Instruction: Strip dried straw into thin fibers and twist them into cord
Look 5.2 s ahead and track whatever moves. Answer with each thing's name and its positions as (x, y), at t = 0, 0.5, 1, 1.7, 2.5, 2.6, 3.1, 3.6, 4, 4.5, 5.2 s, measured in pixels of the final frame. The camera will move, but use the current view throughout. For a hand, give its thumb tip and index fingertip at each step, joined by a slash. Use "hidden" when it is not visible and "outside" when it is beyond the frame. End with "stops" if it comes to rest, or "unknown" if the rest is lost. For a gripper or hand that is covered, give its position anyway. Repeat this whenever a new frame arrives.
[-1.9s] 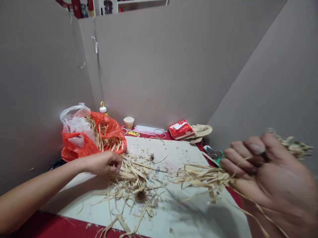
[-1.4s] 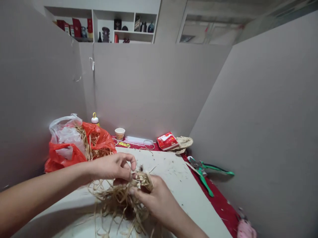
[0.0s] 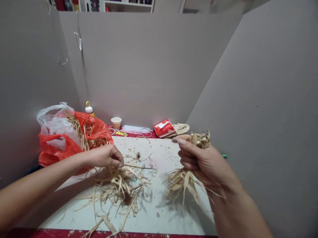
bundle of dried straw strips: (191, 161) (155, 171) (163, 162) (216, 155) (157, 173) (151, 174) (166, 158) (220, 160) (201, 162) (155, 173) (208, 156)
loose dried straw strips: (117, 185) (119, 189) (119, 189) (118, 184) (113, 186) (113, 186) (113, 186) (116, 193) (117, 183) (114, 190) (117, 183)
left hand: (121, 167)/(122, 171) (138, 168)/(135, 167) (155, 170)/(149, 177) (130, 165)/(128, 162) (133, 139)/(129, 148) (140, 143)/(135, 153) (150, 161)/(142, 169) (139, 182)/(131, 182) (141, 160)/(138, 166) (146, 151)/(145, 153) (137, 159)/(139, 161)
right hand: (177, 139)/(181, 143) (138, 170)/(141, 174) (152, 148)/(155, 153) (226, 126)/(228, 152) (147, 149)/(142, 153) (144, 149)/(141, 152) (169, 140)/(164, 148) (239, 129)/(231, 157) (200, 132)/(203, 150) (142, 157)/(149, 163) (208, 128)/(208, 143)

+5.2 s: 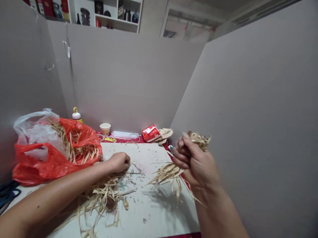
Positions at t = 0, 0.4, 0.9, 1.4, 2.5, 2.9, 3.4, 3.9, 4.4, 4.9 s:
bundle of dried straw strips: (183, 159) (180, 160) (168, 161) (156, 159) (160, 165) (150, 169) (175, 156) (161, 164) (141, 174) (151, 169)
loose dried straw strips: (105, 193) (105, 195) (102, 195) (102, 195) (102, 195) (102, 195) (104, 191) (97, 198) stops
left hand: (126, 166)/(128, 167) (132, 167)/(135, 165) (133, 149)/(128, 151) (140, 163)/(134, 165) (123, 158)/(126, 156) (128, 171)/(131, 170) (98, 169)/(104, 170) (109, 152)/(106, 159) (124, 169)/(120, 175) (108, 155)/(103, 163)
right hand: (181, 135)/(183, 147) (176, 136)/(180, 148) (162, 139)/(160, 141) (157, 140)/(157, 147) (145, 154)/(148, 156) (139, 157)/(137, 160) (180, 136)/(175, 147) (153, 144)/(155, 154) (135, 153)/(133, 155) (146, 148)/(145, 145)

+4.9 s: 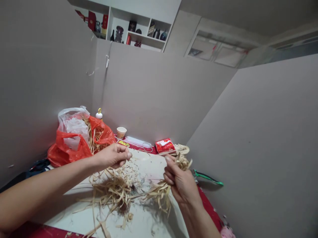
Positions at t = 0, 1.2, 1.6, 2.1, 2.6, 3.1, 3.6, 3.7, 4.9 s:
bundle of dried straw strips: (171, 178) (178, 175) (153, 184) (152, 185) (175, 173) (184, 175) (181, 174) (180, 176) (154, 183)
left hand: (134, 155)/(127, 160) (129, 151)/(125, 153) (143, 165)/(140, 166) (148, 166)/(143, 166) (148, 169)/(145, 170) (124, 154)/(118, 152) (114, 164)/(110, 169) (120, 174)/(109, 179) (145, 175)/(142, 181)
right hand: (170, 157)/(166, 154) (170, 159)/(162, 157) (146, 179)/(136, 171) (143, 179)/(136, 175) (170, 162)/(166, 166) (180, 155)/(182, 162) (170, 159)/(173, 155) (175, 154)/(171, 159) (145, 165)/(145, 170)

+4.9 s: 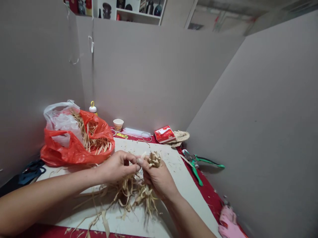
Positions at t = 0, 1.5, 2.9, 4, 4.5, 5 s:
bundle of dried straw strips: (150, 175) (206, 166) (161, 168) (181, 160) (167, 169) (176, 165)
loose dried straw strips: (122, 190) (120, 184) (120, 186) (120, 186) (120, 186) (121, 181)
left hand: (140, 168)/(137, 174) (126, 169)/(129, 169) (154, 159)/(148, 159) (136, 150)/(136, 142) (136, 148)/(135, 146) (128, 158)/(124, 160)
right hand: (139, 157)/(141, 162) (220, 139)/(213, 165) (155, 150)/(153, 153) (174, 143)/(167, 141) (152, 156)/(151, 157) (170, 144)/(165, 152)

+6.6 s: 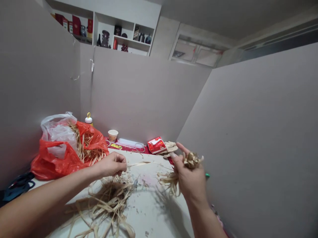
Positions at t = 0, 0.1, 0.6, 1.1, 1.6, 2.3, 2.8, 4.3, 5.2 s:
bundle of dried straw strips: hidden (170, 176) (169, 170) (179, 173) (149, 180) (197, 173) (170, 177) (168, 182) (145, 192)
loose dried straw strips: (110, 200) (110, 200) (110, 192) (111, 198) (112, 204) (110, 203) (110, 200) (109, 195) (109, 195)
left hand: (128, 170)/(125, 171) (129, 170)/(126, 171) (133, 227)/(131, 220) unknown

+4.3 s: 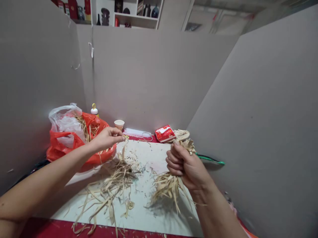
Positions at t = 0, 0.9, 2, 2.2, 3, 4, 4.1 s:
bundle of dried straw strips: (176, 169) (151, 178) (193, 161) (200, 162) (185, 159) (150, 169) (153, 169)
left hand: (126, 140)/(123, 142) (120, 132)/(122, 135) (120, 147)/(123, 149) (114, 160)/(118, 161) (106, 155)/(112, 154) (140, 158)/(138, 164) (145, 159)/(142, 164)
right hand: (173, 141)/(180, 156) (143, 153)/(138, 154) (199, 136)/(199, 156) (199, 136)/(207, 158) (180, 137)/(187, 151) (137, 156)/(138, 157) (141, 154)/(141, 157)

